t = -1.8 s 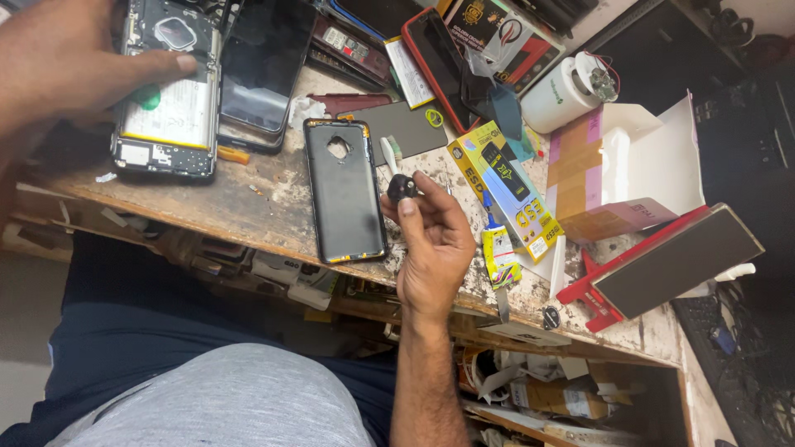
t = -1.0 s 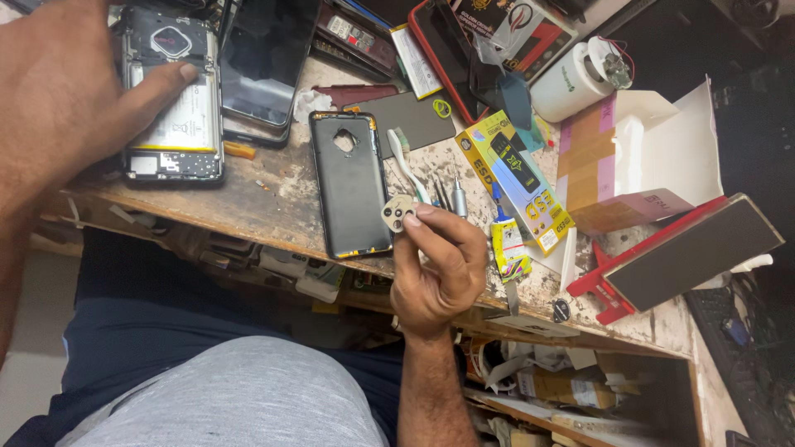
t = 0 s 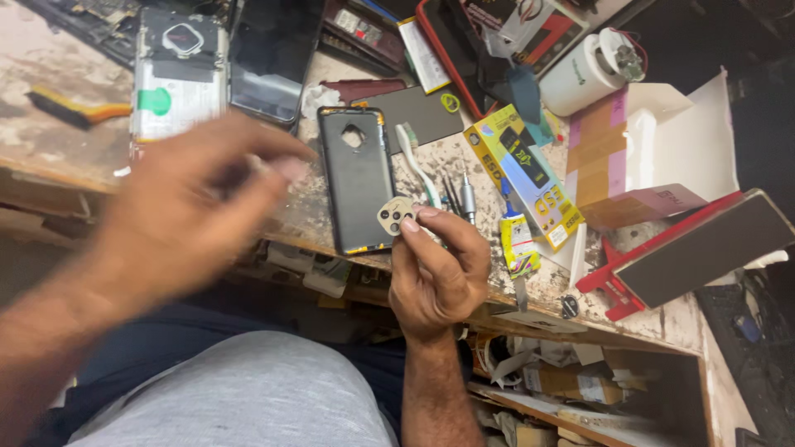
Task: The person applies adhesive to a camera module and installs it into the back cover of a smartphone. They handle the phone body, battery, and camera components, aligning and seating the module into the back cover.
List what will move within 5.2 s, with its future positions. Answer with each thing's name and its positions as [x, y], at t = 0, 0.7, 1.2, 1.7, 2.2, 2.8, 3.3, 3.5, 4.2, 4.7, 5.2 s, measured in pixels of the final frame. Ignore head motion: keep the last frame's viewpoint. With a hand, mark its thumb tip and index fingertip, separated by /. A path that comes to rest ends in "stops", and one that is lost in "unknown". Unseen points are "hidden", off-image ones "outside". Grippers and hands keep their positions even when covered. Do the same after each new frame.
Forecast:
small black camera lens cover with beige backing: [397, 216] [378, 207] [377, 208] [378, 218] [371, 216] [354, 213] [356, 218] [354, 219] [348, 212] [353, 217] [337, 222]
left hand: [297, 169]/[303, 157] [358, 214]/[369, 188] [352, 206]/[368, 192] [356, 226]/[373, 206] [346, 228]/[362, 206] [333, 221]/[342, 196] [332, 235]/[347, 207] [331, 230]/[348, 200] [320, 217]/[332, 192] [320, 219]/[336, 195] [309, 216]/[329, 190]
right hand: [396, 224]/[406, 226] [379, 232]/[397, 199] [378, 227]/[389, 199] [378, 231]/[392, 211] [373, 230]/[388, 212] [366, 223]/[377, 206] [361, 226]/[378, 215] [364, 227]/[384, 219] [352, 233]/[371, 219] [369, 228]/[378, 210] [354, 232]/[368, 219]

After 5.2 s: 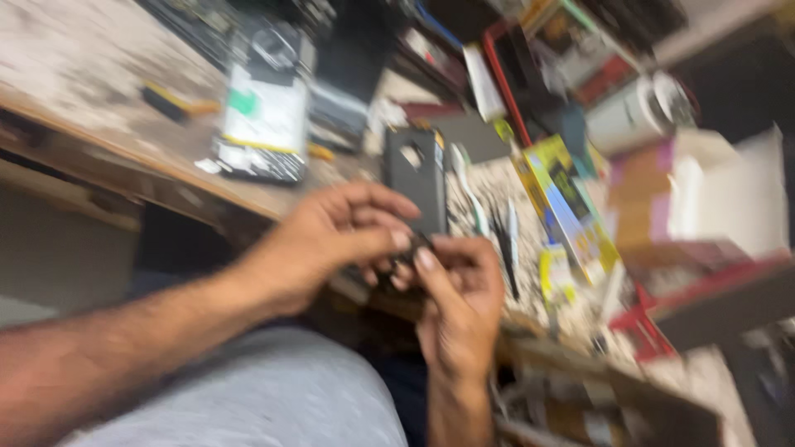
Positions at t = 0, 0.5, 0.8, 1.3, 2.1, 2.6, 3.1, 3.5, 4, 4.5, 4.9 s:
small black camera lens cover with beige backing: [412, 246] [357, 200] [296, 164] [217, 122] [192, 105] [191, 104] [199, 110] [208, 117] [213, 123] [249, 169] [277, 206]
left hand: [394, 240]/[409, 216] [324, 185]/[343, 180] [256, 149]/[277, 138] [182, 124]/[197, 99] [158, 114]/[173, 100] [161, 125]/[182, 106] [169, 127]/[194, 102] [177, 129]/[194, 103] [181, 138]/[207, 105] [221, 184]/[256, 145] [245, 223]/[269, 189]
right hand: [426, 256]/[439, 246] [376, 219]/[387, 210] [325, 176]/[331, 162] [244, 138]/[249, 101] [203, 132]/[207, 79] [200, 130]/[201, 76] [206, 136]/[205, 82] [211, 143]/[216, 93] [218, 148]/[223, 99] [257, 197]/[270, 152] [286, 233]/[300, 192]

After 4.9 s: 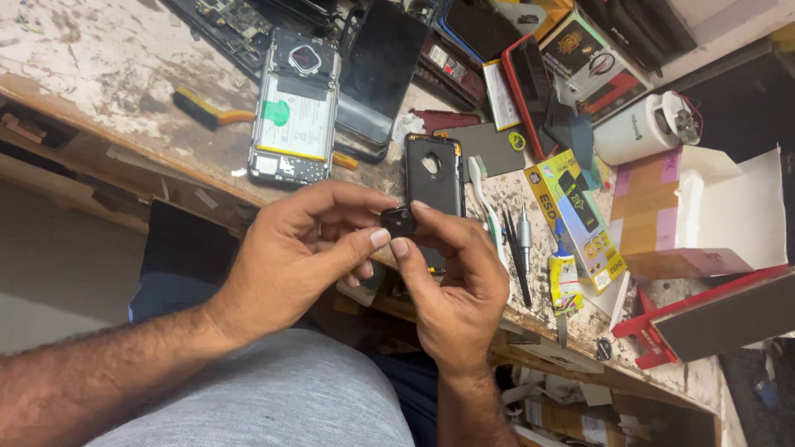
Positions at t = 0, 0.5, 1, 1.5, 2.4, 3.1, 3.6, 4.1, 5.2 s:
small black camera lens cover with beige backing: [397, 221] [425, 275] [431, 273] [422, 240] [397, 240] [395, 220] [397, 186] [347, 176] [337, 128]
black tweezers: [517, 255] [517, 255] [517, 255] [517, 255] [517, 255] [517, 255] [516, 217] [441, 118] [467, 146]
crumpled white tissue wad: [409, 124] [409, 124] [409, 124] [409, 124] [409, 124] [409, 124] [409, 124] [409, 124] [401, 110]
left hand: [374, 237]/[389, 206] [395, 283]/[404, 275] [401, 280]/[406, 276] [397, 252]/[405, 231] [379, 257]/[385, 232] [388, 227]/[406, 196] [376, 181]/[409, 169] [321, 171]/[363, 156] [315, 132]/[352, 101]
right hand: [400, 246]/[419, 209] [421, 273]/[449, 284] [419, 273]/[455, 288] [424, 257]/[452, 246] [407, 259]/[425, 252] [489, 243]/[494, 230] [519, 226]/[530, 227] [451, 126]/[452, 113] [464, 145]/[466, 128]

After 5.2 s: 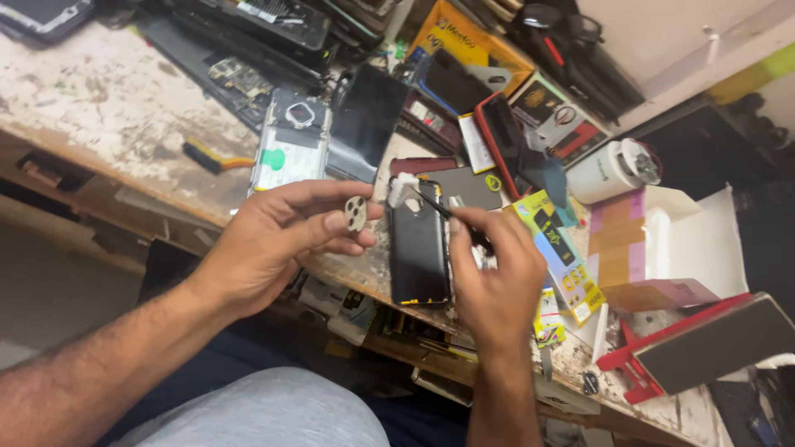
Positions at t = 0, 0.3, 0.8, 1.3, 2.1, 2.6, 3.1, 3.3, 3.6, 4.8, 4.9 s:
small black camera lens cover with beige backing: [355, 214] [372, 230] [386, 239] [407, 235] [405, 224] [416, 248] [421, 241] [421, 237] stops
black tweezers: [457, 222] [422, 249] [421, 257] [432, 254] [495, 252] [490, 272] stops
crumpled white tissue wad: [402, 189] [392, 219] [392, 229] [429, 238] [486, 226] stops
left hand: [339, 219]/[366, 191] [357, 234]/[382, 206] [375, 246]/[391, 217] [403, 255]/[416, 225] [397, 238]/[413, 217] [417, 263]/[426, 237] [403, 236]/[419, 227] [402, 239]/[417, 225] [401, 237]/[412, 225] [398, 243]/[412, 221] [397, 245]/[410, 223]
right hand: [455, 224]/[456, 211] [435, 264]/[438, 248] [431, 270]/[433, 254] [432, 268]/[435, 258] [499, 257]/[507, 252] [406, 264]/[429, 241] [413, 255]/[437, 233] [412, 254]/[435, 233] [409, 251]/[433, 236] [436, 253]/[451, 232] [436, 254]/[453, 231]

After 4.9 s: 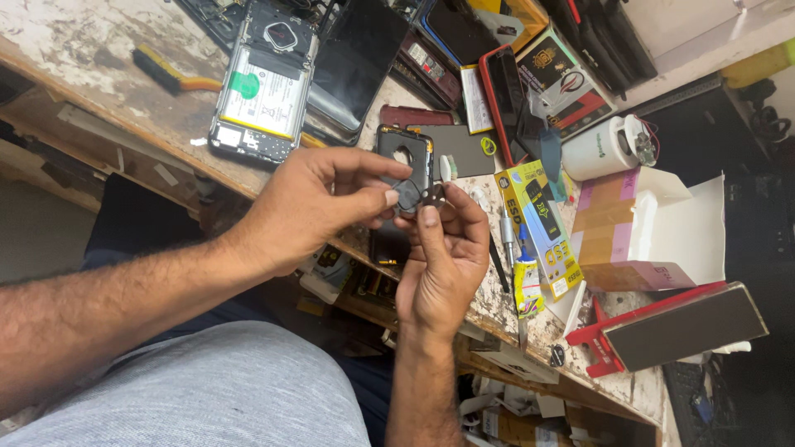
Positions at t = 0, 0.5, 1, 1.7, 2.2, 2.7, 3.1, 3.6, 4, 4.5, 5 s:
small black camera lens cover with beige backing: [407, 195] [368, 164] [333, 152] [343, 185] [341, 183] [350, 198] [354, 204] [358, 204] [358, 207] stops
small clear protective film: [431, 194] [401, 175] [370, 165] [365, 183] [374, 197] [366, 207] [360, 208] [361, 208] [362, 212] [355, 215] hidden
left hand: [387, 198]/[404, 174] [346, 171]/[361, 149] [315, 157]/[344, 124] [322, 184]/[359, 160] [318, 196]/[339, 163] [331, 214]/[343, 181] [326, 200]/[338, 190] [328, 199]/[341, 195] [326, 206]/[341, 203] stops
right hand: [430, 213]/[450, 189] [403, 193]/[424, 172] [365, 183]/[386, 150] [363, 201]/[379, 171] [372, 214]/[389, 183] [354, 224]/[384, 201] [351, 223]/[382, 204] [348, 225]/[384, 210] [346, 226]/[380, 212] [340, 230]/[370, 220] [368, 227]/[384, 220]

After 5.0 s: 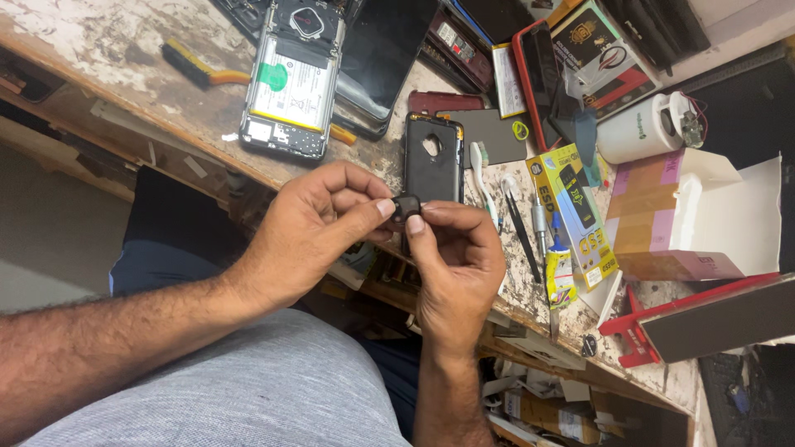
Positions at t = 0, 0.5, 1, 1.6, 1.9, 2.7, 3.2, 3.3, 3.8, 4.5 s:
small black camera lens cover with beige backing: [405, 207] [404, 211] [408, 224] [432, 218] [432, 214] [412, 215] [405, 203] [402, 218] [385, 204] [298, 126]
left hand: [380, 206]/[388, 201] [384, 212]/[389, 207] [394, 230]/[401, 220] [420, 239]/[422, 213] [422, 230]/[428, 193] [396, 231]/[407, 191] [387, 214]/[414, 171] [377, 201]/[396, 165] [362, 203]/[380, 169] [262, 113]/[281, 76]
right hand: [417, 222]/[433, 216] [413, 223]/[434, 208] [416, 231]/[420, 219] [439, 229]/[441, 215] [441, 231]/[451, 208] [437, 224]/[431, 194] [419, 224]/[429, 192] [410, 226]/[428, 189] [382, 230]/[406, 187] [301, 157]/[320, 114]

